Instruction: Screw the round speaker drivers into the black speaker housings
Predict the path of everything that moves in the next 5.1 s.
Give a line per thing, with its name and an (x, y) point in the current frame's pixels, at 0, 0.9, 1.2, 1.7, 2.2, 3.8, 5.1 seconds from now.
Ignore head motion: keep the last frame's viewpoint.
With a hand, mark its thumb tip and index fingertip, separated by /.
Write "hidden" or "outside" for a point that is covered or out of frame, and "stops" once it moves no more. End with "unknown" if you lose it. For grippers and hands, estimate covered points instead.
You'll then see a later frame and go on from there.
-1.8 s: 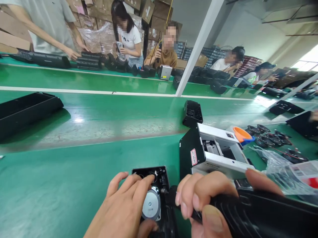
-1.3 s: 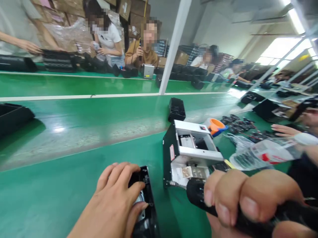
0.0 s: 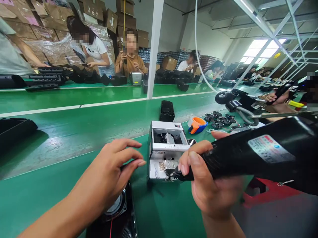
black electric screwdriver: (253, 152) (240, 147) (210, 150) (150, 169) (142, 159) (273, 202) (246, 150)
black speaker housing: (119, 218) (116, 216) (122, 215) (125, 211) (125, 213) hidden (116, 211)
round silver speaker driver: (116, 204) (113, 200) (116, 200) (121, 204) (123, 207) hidden (114, 200)
left hand: (141, 158)/(142, 163) (96, 201)/(116, 178) (109, 209)/(115, 188) (108, 214)/(116, 191) (108, 219)/(118, 190) (158, 141)/(161, 135) (109, 200)/(111, 188)
right hand: (191, 152)/(210, 136) (182, 151)/(200, 134) (176, 158)/(188, 137) (134, 165)/(155, 139) (126, 160)/(141, 138) (282, 173)/(288, 169) (183, 154)/(201, 139)

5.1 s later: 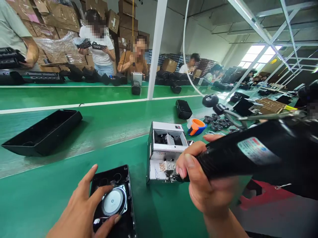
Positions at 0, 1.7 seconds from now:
black electric screwdriver: (248, 153) (165, 151)
right hand: (185, 156)/(204, 141) (124, 168)/(125, 160)

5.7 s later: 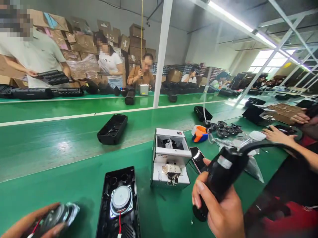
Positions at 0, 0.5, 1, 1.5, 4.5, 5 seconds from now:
black electric screwdriver: (220, 178) (217, 145) (212, 174) (165, 192) (204, 137) (184, 170)
black speaker housing: (119, 212) (119, 212) (111, 224) (108, 217) hidden (106, 217)
round silver speaker driver: hidden hidden outside outside hidden (127, 223)
right hand: (199, 176)/(206, 160) (181, 151)/(194, 138) (186, 172)/(198, 151) (148, 188)/(163, 160) (171, 154)/(182, 147) unknown

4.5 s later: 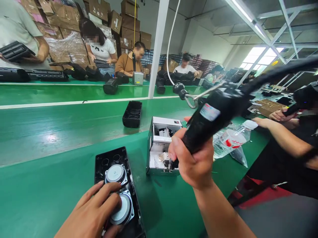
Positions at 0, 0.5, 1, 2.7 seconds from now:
black electric screwdriver: (206, 122) (186, 156) (157, 206) (206, 127)
black speaker housing: hidden (124, 206) (125, 207) (107, 219)
round silver speaker driver: (115, 174) (115, 174) (115, 174) outside
round silver speaker driver: hidden (122, 211) (124, 211) (112, 207)

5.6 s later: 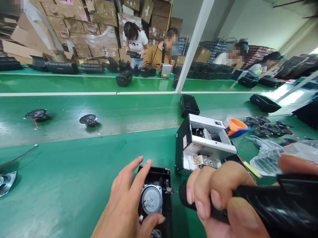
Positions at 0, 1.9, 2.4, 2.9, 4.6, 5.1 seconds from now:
black electric screwdriver: (268, 208) outside (290, 147) (256, 233) outside (310, 149)
black speaker housing: (154, 212) hidden (152, 206) (152, 210) (153, 206) (151, 203)
round silver speaker driver: (151, 200) hidden (149, 187) (151, 187) (149, 186) (147, 181)
right hand: (236, 192)/(230, 185) (213, 166)/(243, 150) (231, 155)/(257, 131) (217, 210)/(225, 211) (201, 186)/(214, 169) (235, 157)/(268, 134)

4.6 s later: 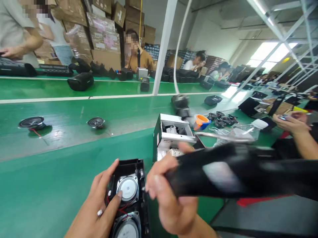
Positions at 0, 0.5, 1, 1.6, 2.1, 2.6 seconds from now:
black electric screwdriver: (224, 173) (222, 131) (205, 154) (181, 188) (183, 187) (174, 181)
black speaker housing: (129, 206) (126, 204) (124, 211) (123, 209) (124, 205) (129, 207)
left hand: (117, 183)/(116, 161) (112, 177)/(113, 158) (110, 182)/(111, 159) (111, 181)/(112, 159) (113, 193)/(115, 173) outside/(119, 222)
right hand: (158, 173)/(164, 156) (185, 144)/(203, 124) unknown

